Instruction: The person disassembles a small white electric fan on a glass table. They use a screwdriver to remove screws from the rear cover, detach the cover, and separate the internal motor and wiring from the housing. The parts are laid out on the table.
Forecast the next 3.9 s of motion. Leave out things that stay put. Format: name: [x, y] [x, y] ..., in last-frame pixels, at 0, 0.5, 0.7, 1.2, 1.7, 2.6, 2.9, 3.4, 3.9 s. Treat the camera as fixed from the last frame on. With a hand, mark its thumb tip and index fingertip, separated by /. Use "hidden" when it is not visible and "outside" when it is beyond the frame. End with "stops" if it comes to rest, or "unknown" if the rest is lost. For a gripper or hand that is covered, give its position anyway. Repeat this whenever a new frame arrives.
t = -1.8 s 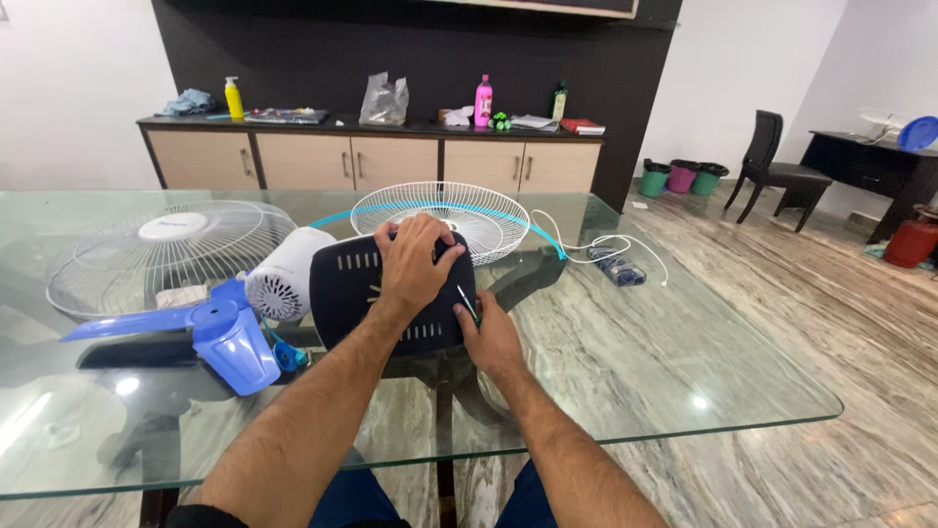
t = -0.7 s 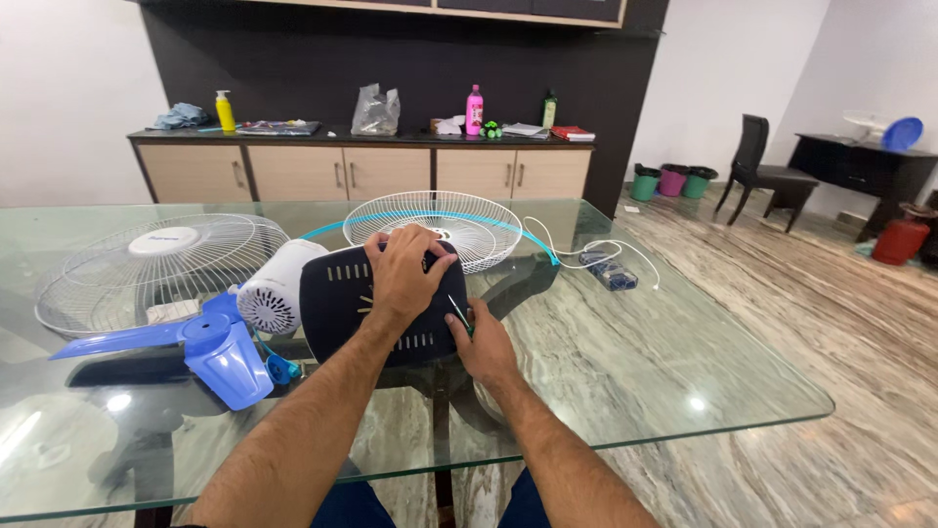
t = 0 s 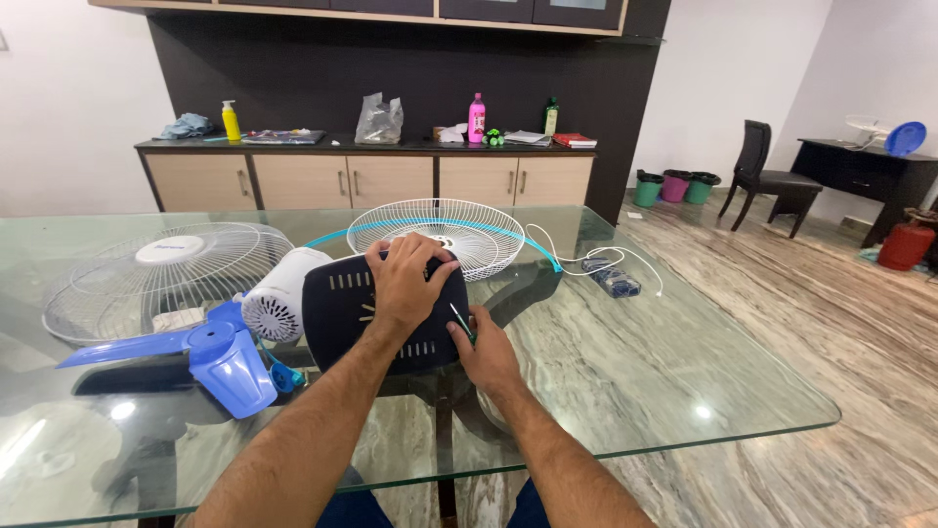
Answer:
green-handled screwdriver: [465, 327] [463, 326] [463, 327] [463, 330] [480, 296] [536, 324] [574, 308] [557, 349] [586, 330]
left hand: [454, 266]/[446, 261] [452, 269]/[448, 263] [455, 272]/[442, 258] [451, 262]/[441, 258] [458, 280]/[446, 286] [453, 277]/[443, 273] [453, 279]/[443, 276] [453, 277]/[443, 275] [456, 280]/[449, 258]
right hand: [450, 326]/[466, 312] [449, 327]/[467, 312] [448, 325]/[466, 310] [449, 332]/[468, 318] [458, 293]/[467, 282] [522, 320]/[522, 327] [563, 309]/[551, 313] [551, 355]/[558, 350] [573, 327]/[573, 339]

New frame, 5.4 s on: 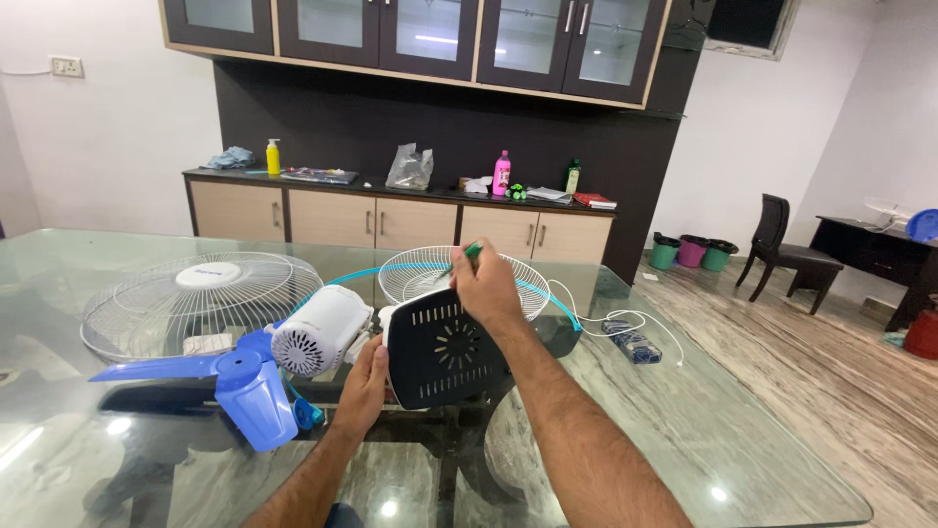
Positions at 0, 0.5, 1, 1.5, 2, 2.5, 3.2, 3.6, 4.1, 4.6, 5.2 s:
black vented base cover: [451, 348] [452, 349] [446, 344] [454, 345] [452, 342] [467, 405] [498, 427] [495, 421] [525, 409] [529, 410] [519, 412]
white fan body with motor and base: [359, 329] [360, 329] [363, 328] [370, 329] [372, 325] [392, 324] [403, 331] stops
green-handled screwdriver: [467, 257] [473, 281] [472, 320] [485, 306] [501, 304] [525, 321] [555, 341] [569, 427] [593, 412] [624, 413] [620, 389]
left hand: [379, 349]/[393, 337] [391, 353]/[397, 339] [402, 356]/[397, 337] [409, 367]/[405, 327] [392, 366]/[403, 333] [391, 366]/[395, 325] [397, 371]/[396, 327] [394, 369]/[394, 325] [389, 368]/[388, 323] stops
right hand: [452, 255]/[454, 265] [462, 277]/[464, 288] [473, 311]/[461, 321] [486, 290]/[474, 308] [484, 304]/[498, 286] [479, 340]/[505, 313] [537, 337]/[547, 334] [533, 477]/[552, 424] [559, 458]/[581, 402] [585, 442]/[608, 406] [589, 406]/[606, 387]

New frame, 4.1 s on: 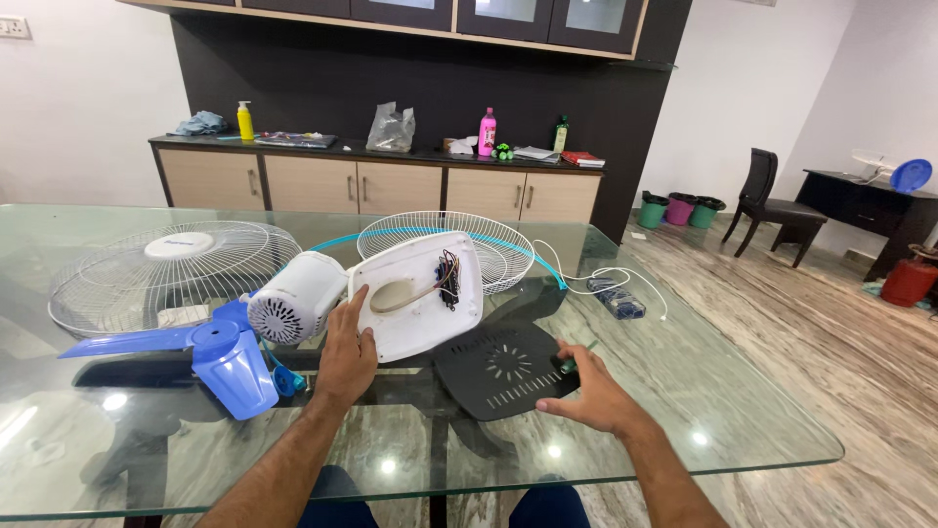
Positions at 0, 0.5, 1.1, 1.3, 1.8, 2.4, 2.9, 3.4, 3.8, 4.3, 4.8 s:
black vented base cover: [506, 365] [509, 366] [501, 370] [497, 372] [488, 396] [534, 365] [531, 337] stops
white fan body with motor and base: [375, 296] [374, 297] [374, 297] [373, 298] [374, 299] [371, 299] [366, 301] [365, 307] [365, 301] [363, 305] [360, 308]
green-handled screwdriver: [570, 364] [600, 364] [598, 342] [587, 344] [573, 347] [594, 374] [576, 343] [510, 340] [525, 339] [515, 341] [508, 344]
left hand: [368, 331]/[364, 286] [365, 332]/[361, 287] [364, 335]/[360, 288] [364, 334]/[361, 288] [362, 334]/[359, 287] [353, 328]/[348, 282] [345, 327]/[343, 288] [358, 326]/[315, 292] [438, 319]/[424, 272] [425, 315]/[415, 280] [418, 309]/[412, 286]
right hand: [538, 408]/[560, 356] [563, 392]/[586, 358] [568, 360]/[584, 341] [577, 355]/[588, 341] [544, 350]/[563, 337] [563, 404]/[581, 372] [546, 352]/[567, 331] [494, 328]/[491, 327] [510, 331]/[509, 336] [501, 333]/[500, 340] [497, 340]/[497, 333]

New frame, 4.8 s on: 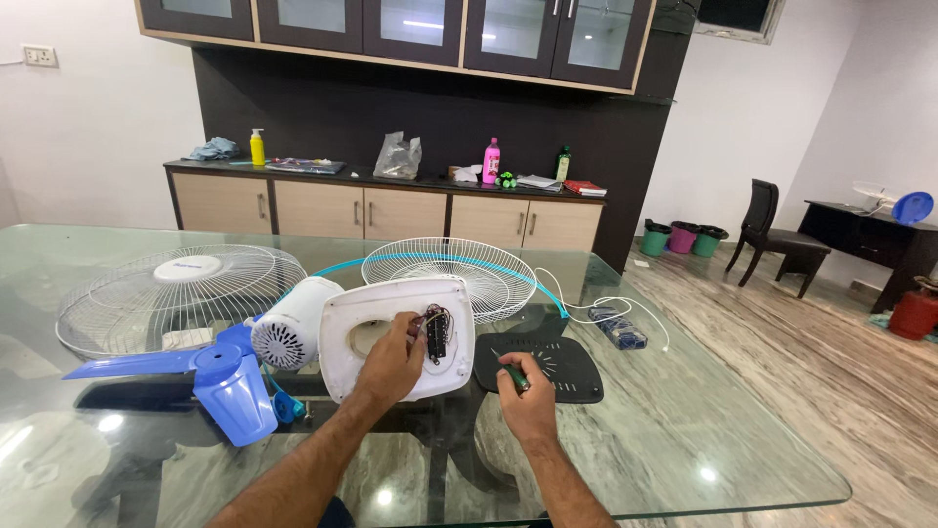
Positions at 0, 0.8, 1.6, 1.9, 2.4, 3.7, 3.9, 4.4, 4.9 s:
green-handled screwdriver: [513, 374] [471, 378] [464, 377] [461, 375] [460, 379] [464, 377] [464, 379] [461, 379] [487, 384]
left hand: [424, 336]/[418, 313] [429, 376]/[440, 334] [429, 373]/[435, 328] [425, 373]/[435, 326] stops
right hand: [502, 370]/[502, 362] [463, 381]/[465, 365] [459, 384]/[459, 366] [456, 382]/[458, 366] [456, 384]/[457, 369] [456, 382]/[457, 373] [458, 380]/[459, 371] [454, 382]/[455, 373] [475, 374]/[471, 365]

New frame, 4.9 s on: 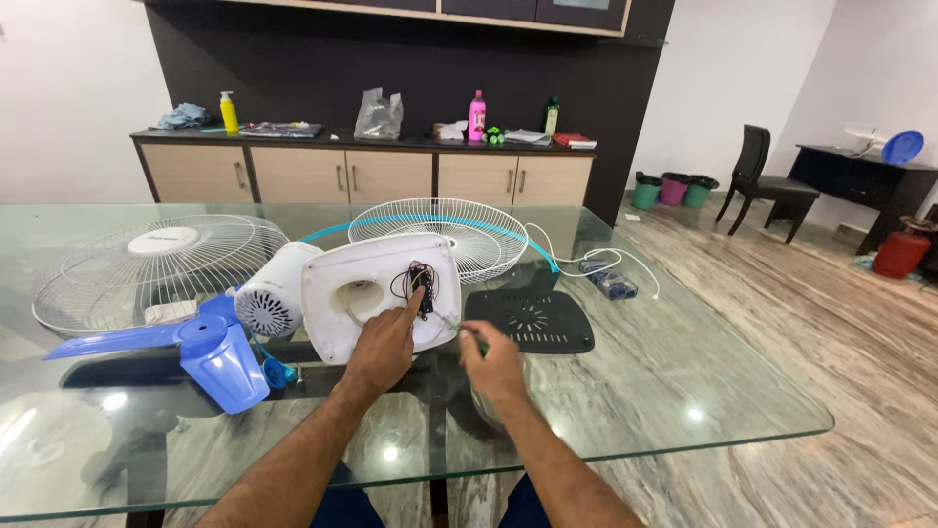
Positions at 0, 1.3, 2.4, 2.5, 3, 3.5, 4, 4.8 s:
green-handled screwdriver: [476, 340] [436, 330] [459, 328] [483, 321] [499, 313] [460, 331] [458, 331] [452, 322]
left hand: [409, 332]/[418, 286] [411, 333]/[415, 287] [411, 292]/[424, 247] [411, 294]/[424, 248] [411, 293]/[425, 254] [427, 286]/[418, 253] stops
right hand: [464, 331]/[460, 323] [436, 335]/[445, 351] [464, 323]/[464, 327] [495, 306]/[480, 315] [504, 312]/[503, 326] [461, 332]/[466, 341] [458, 330]/[463, 342] [459, 329]/[464, 329]

